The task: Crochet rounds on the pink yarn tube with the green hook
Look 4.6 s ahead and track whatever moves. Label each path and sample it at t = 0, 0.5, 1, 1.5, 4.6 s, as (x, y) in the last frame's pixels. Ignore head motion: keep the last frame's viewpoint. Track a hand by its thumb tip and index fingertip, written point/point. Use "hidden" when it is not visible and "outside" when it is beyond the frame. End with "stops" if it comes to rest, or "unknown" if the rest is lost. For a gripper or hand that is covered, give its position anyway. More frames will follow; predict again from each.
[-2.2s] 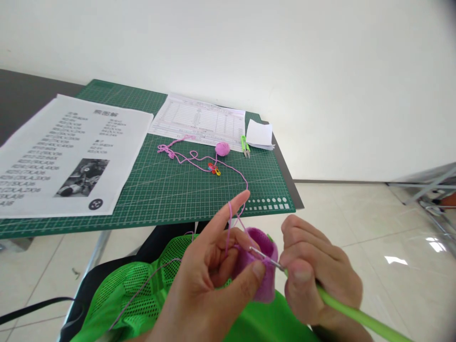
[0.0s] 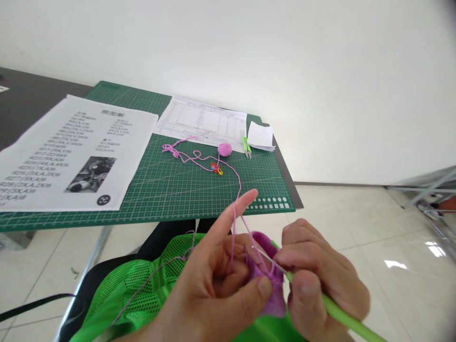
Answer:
green-handled crochet hook: (326, 303) (321, 295) (317, 288) (349, 281) hidden
pink crocheted tube: (266, 274) (269, 277) (273, 265) (272, 271) hidden
pink yarn strand: (234, 211) (231, 210) (235, 220) (227, 209) hidden
left hand: (279, 271)/(253, 192) (280, 271)/(243, 189) (249, 232)/(258, 210) (252, 236)/(248, 197) unknown

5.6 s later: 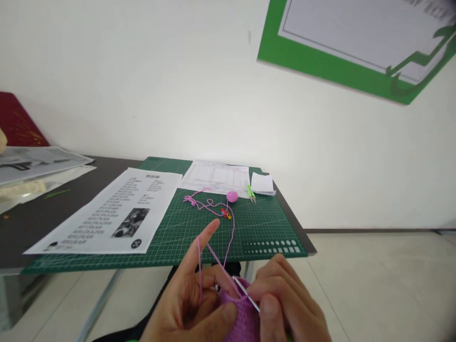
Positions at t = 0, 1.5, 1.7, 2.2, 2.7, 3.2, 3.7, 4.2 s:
green-handled crochet hook: (262, 313) hidden outside outside outside (256, 341) (266, 341) outside
pink crocheted tube: (241, 312) (232, 312) (227, 294) (236, 330) outside outside (235, 327) outside
pink yarn strand: (199, 247) (207, 262) (206, 266) (202, 261) (212, 265) (218, 267) (202, 274) (220, 271)
left hand: (233, 296)/(212, 225) (242, 310)/(225, 241) (239, 306)/(219, 239) (236, 314)/(220, 244) (244, 331)/(233, 251) (247, 337)/(239, 257) (242, 298)/(212, 254) (246, 330)/(239, 263)

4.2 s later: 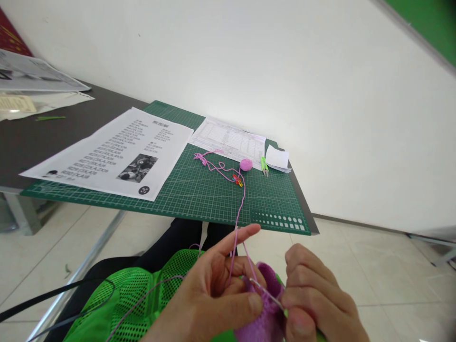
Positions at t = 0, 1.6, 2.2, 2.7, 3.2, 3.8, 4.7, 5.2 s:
green-handled crochet hook: (286, 313) hidden (299, 314) (296, 316) (306, 322) (325, 332) (283, 310) (285, 310)
pink crocheted tube: (262, 306) (277, 301) (277, 313) (276, 313) (280, 312) (279, 331) (264, 296) (254, 272)
pink yarn strand: (237, 234) (241, 232) (244, 227) (245, 230) (244, 229) (243, 234) (234, 235) (219, 226)
left hand: (269, 296)/(255, 229) (290, 324)/(253, 212) (287, 306)/(266, 217) (291, 309)/(264, 219) (291, 306)/(264, 215) (290, 315)/(266, 221) (274, 294)/(246, 216) (264, 270)/(234, 211)

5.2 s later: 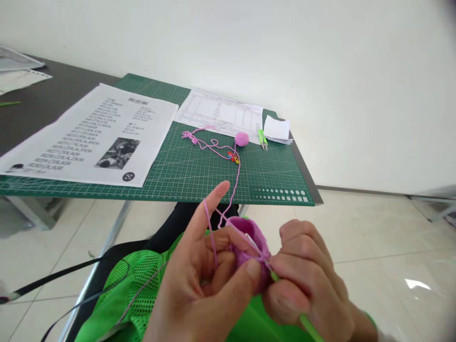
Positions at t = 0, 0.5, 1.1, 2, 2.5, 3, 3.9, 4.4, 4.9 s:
green-handled crochet hook: (285, 293) (311, 323) (307, 312) (302, 299) (294, 296) (314, 292) (319, 296) (276, 277) (317, 310)
pink crocheted tube: (249, 253) (263, 292) (276, 299) (260, 292) (250, 276) (246, 264) (250, 270) (243, 251) (270, 301)
pink yarn strand: (207, 207) (222, 211) (231, 216) (218, 212) (211, 214) (205, 213) (206, 207) (204, 211) (227, 212)
left hand: (261, 250)/(225, 189) (270, 276)/(245, 199) (279, 286)/(262, 205) (272, 265)/(239, 194) (258, 250)/(232, 197) (272, 260)/(222, 183) (271, 269)/(221, 181) (262, 253)/(220, 186) (267, 301)/(254, 198)
right hand: (276, 287)/(268, 281) (311, 321)/(291, 302) unknown

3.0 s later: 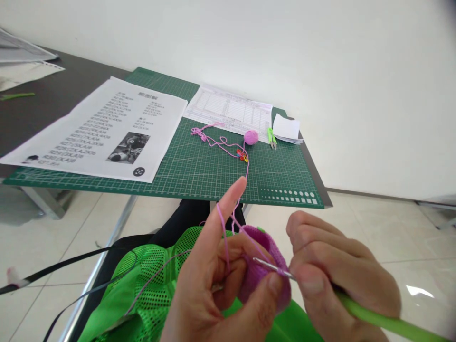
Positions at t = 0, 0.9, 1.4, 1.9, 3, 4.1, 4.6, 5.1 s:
green-handled crochet hook: (343, 302) (350, 308) (296, 282) (346, 322) (343, 291) hidden (427, 233) (350, 243)
pink crocheted tube: (265, 268) (270, 274) (260, 253) (293, 308) (276, 269) hidden (395, 254) (309, 278)
pink yarn strand: (220, 212) (222, 206) (219, 210) (242, 212) (234, 216) (185, 208) (190, 177) (231, 212)
left hand: (292, 265)/(238, 182) (292, 274)/(236, 179) (280, 257)/(235, 185) (292, 309)/(269, 199) (287, 263)/(259, 196) (166, 198)/(162, 193) (169, 168)/(177, 158) (232, 237)/(245, 272)
right hand: (296, 256)/(301, 297) (318, 272)/(308, 305) (286, 277)/(279, 276) (371, 313)/(321, 320) (379, 286)/(294, 278) unknown

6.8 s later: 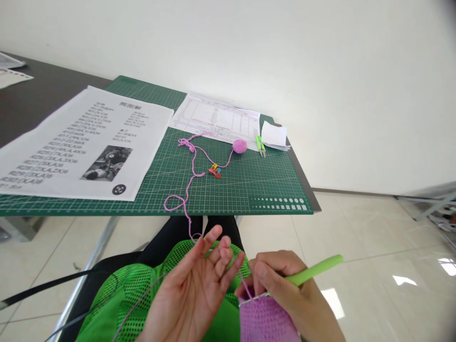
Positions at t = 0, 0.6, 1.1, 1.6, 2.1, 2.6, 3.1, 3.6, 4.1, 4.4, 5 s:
green-handled crochet hook: (296, 279) (296, 283) (301, 284) (321, 270) (314, 281) (310, 308) (309, 316) (301, 317) (313, 311) stops
pink crocheted tube: (266, 319) (263, 317) (269, 318) (284, 301) (272, 308) (260, 285) (264, 279) (259, 275) (264, 285) (264, 290) (265, 296)
pink yarn strand: (196, 239) (203, 231) (208, 239) (207, 242) (199, 254) (219, 239) (223, 246) (240, 244) (248, 239) (245, 239) (245, 236)
left hand: (212, 243)/(220, 230) (208, 237)/(216, 232) (214, 249)/(223, 282) (193, 269)/(197, 333) (223, 278)/(231, 254) (235, 250)/(244, 236) (268, 271)/(261, 229) (271, 273)/(254, 234) (276, 281)/(264, 234) (267, 274)/(261, 230) (270, 270)/(259, 225)
right hand: (254, 261)/(260, 302) (253, 263)/(255, 305) (256, 269)/(256, 311) (280, 249)/(277, 282) (273, 256)/(271, 294) (271, 258)/(263, 284) (279, 268)/(263, 282) (274, 273)/(261, 280) (274, 272)/(266, 279) (285, 268)/(274, 286) (283, 262)/(273, 284)

